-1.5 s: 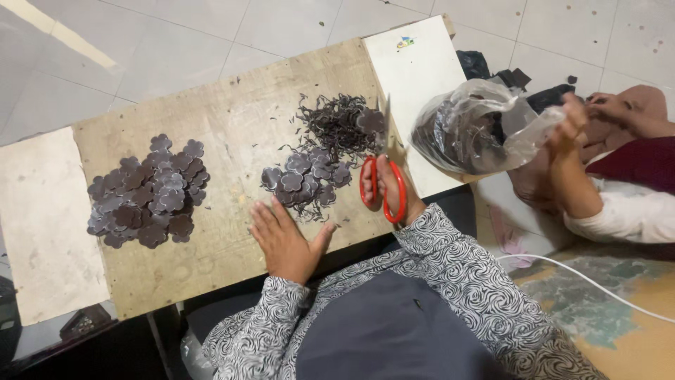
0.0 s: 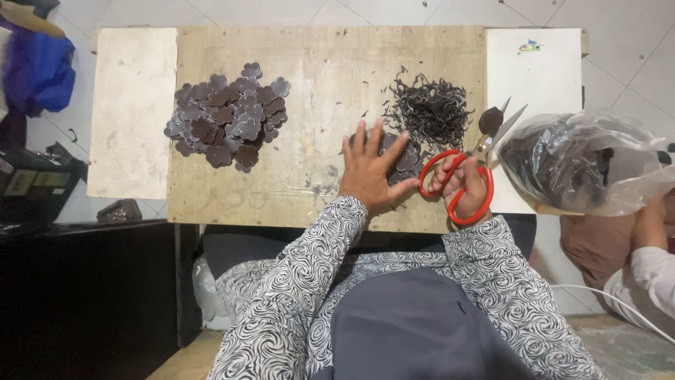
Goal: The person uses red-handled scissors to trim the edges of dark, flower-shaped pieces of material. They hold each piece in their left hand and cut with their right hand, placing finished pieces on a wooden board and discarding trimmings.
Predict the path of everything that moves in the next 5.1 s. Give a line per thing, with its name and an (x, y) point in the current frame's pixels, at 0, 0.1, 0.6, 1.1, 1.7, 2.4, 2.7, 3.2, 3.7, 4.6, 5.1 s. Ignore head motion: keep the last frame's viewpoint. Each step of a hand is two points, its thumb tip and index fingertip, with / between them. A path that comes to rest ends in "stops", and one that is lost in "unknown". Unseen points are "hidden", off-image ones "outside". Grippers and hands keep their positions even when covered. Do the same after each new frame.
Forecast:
red-handled scissors: (479, 155) (479, 153) (479, 153) (476, 154) (471, 159) (444, 160) (449, 161) (439, 168) (414, 187) (410, 206) (407, 204)
dark brown flower-shaped piece: (490, 121) (490, 121) (491, 120) (487, 123) (478, 126) (453, 125) (455, 126) (437, 129) (391, 152) (384, 170) (380, 170)
left hand: (417, 183)/(403, 135) (419, 185)/(412, 142) (412, 187)/(405, 144) (392, 163)/(374, 128) (379, 162)/(368, 134) (360, 159)/(351, 134) (363, 158)/(354, 134) (401, 154)/(402, 138) (390, 157)/(394, 155) (385, 175)/(386, 178) (381, 174)/(384, 176)
right hand: (479, 156)/(447, 168) (479, 155)/(447, 167) (478, 155)/(448, 166) (469, 158)/(443, 168) (456, 165)/(434, 175) (430, 159)/(413, 173) (437, 160)/(417, 171) (438, 179)/(411, 192) (410, 213)/(396, 211) (409, 235)/(397, 221) (410, 237)/(404, 226)

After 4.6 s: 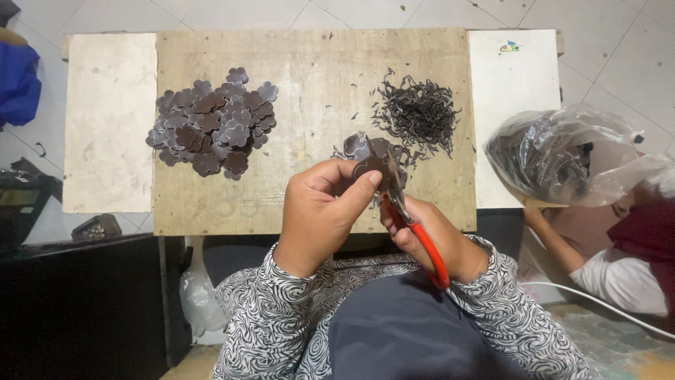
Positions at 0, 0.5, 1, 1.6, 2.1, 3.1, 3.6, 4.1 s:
dark brown flower-shaped piece: (371, 173) (367, 174) (368, 175) (382, 181) (387, 178) (376, 175) (359, 173) (359, 172)
left hand: (373, 178)/(374, 181) (369, 178)/(372, 179) (370, 178)/(370, 176) (382, 184)/(381, 185) (386, 184)/(386, 186) (371, 175)/(377, 172) (366, 173)/(368, 170) (364, 172)/(366, 170)
right hand: (399, 237)/(386, 223) (401, 239)/(393, 228) (406, 236)/(379, 225) (410, 227)/(381, 228) (404, 222)/(388, 231) (395, 219)/(390, 227) (389, 220)/(388, 228) (390, 231)/(375, 226)

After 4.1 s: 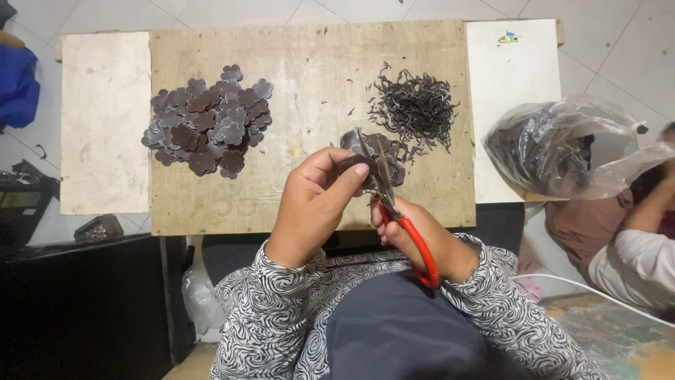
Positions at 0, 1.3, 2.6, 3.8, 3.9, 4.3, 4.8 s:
dark brown flower-shaped piece: (356, 168) (356, 168) (362, 162) (367, 174) (365, 172) (374, 179) (378, 178)
left hand: (361, 169)/(364, 166) (361, 172)/(361, 166) (363, 170)/(360, 160) (369, 180)/(371, 184) (369, 180)/(371, 182) (378, 184)/(382, 190) (380, 182)/(383, 189)
right hand: (388, 228)/(374, 222) (389, 223)/(389, 230) (393, 219)/(393, 228) (397, 235)/(382, 231) (397, 235)/(381, 231) (410, 232)/(380, 233) (413, 227)/(378, 227)

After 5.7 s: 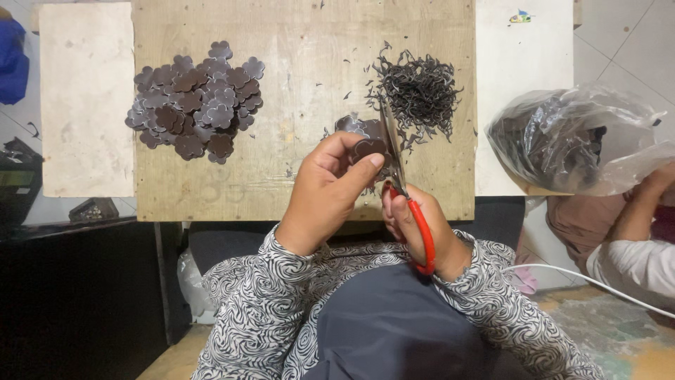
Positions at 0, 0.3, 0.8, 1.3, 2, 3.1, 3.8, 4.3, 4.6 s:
red-handled scissors: (400, 182) (396, 188) (389, 192) (390, 192) (391, 190) (392, 191) (359, 195) (356, 197) (363, 202)
dark brown flower-shaped piece: (369, 154) (355, 149) (359, 153) (360, 154) (357, 154) (358, 156) (321, 157) (313, 151) (329, 156)
left hand: (376, 158)/(376, 156) (362, 155)/(364, 151) (365, 157)/(370, 162) (366, 159)/(370, 164) (362, 157)/(371, 158) (362, 162)/(368, 163) (326, 169)/(331, 166) (316, 164)/(324, 160) (333, 167)/(337, 171)
right hand: (399, 200)/(391, 217) (398, 208)/(377, 211) (390, 213)/(376, 214) (389, 212)/(382, 220) (389, 210)/(386, 220) (386, 209)/(389, 216) (354, 221)/(356, 223) (348, 219)/(347, 221) (355, 225)/(358, 221)

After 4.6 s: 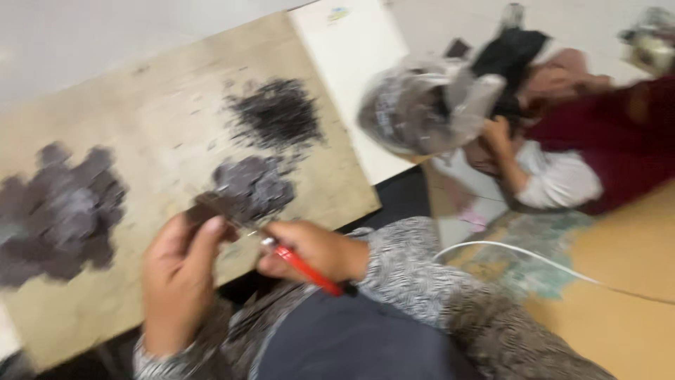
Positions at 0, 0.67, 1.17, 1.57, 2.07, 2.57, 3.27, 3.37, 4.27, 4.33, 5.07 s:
red-handled scissors: (266, 240) (275, 229) (274, 228) (272, 229) (278, 232) (282, 230) (283, 231) (283, 230) (282, 220) stops
dark brown flower-shaped piece: (207, 213) (235, 209) (233, 207) (228, 205) (241, 208) (245, 209) (245, 212) (246, 213) (240, 207) (240, 206) (226, 205)
left hand: (216, 223)/(224, 223) (244, 218)/(252, 212) (242, 216)/(252, 210) (237, 212)/(246, 211) (240, 215)/(238, 210) (242, 217)/(243, 213) (245, 216)/(248, 218) (248, 217)/(252, 220) (246, 212)/(248, 208) (244, 212)/(247, 207) (229, 205)/(235, 204)
right hand: (263, 267)/(273, 258) (284, 260)/(287, 253) (282, 256)/(289, 256) (279, 258)/(286, 255) (288, 258)/(280, 255) (294, 254)/(269, 245) (293, 253)/(278, 254) (292, 253)/(276, 252) (281, 242)/(280, 246) (283, 242)/(284, 249) (279, 243)/(288, 247)

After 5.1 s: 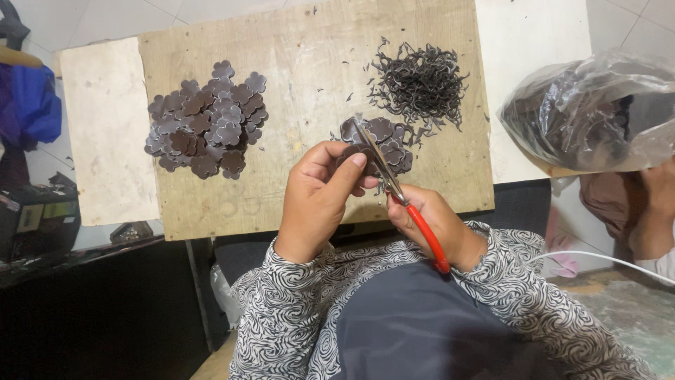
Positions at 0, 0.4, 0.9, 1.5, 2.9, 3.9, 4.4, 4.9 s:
dark brown flower-shaped piece: (355, 157) (357, 162) (349, 158) (359, 160) (351, 161) (358, 162) (365, 168) (371, 169)
left hand: (359, 158)/(363, 158) (362, 166)/(364, 165) (356, 162)/(355, 155) (362, 165)/(360, 160) (353, 166)/(353, 165) (359, 168)/(359, 165) (369, 176)/(369, 176) (376, 174)/(374, 176)

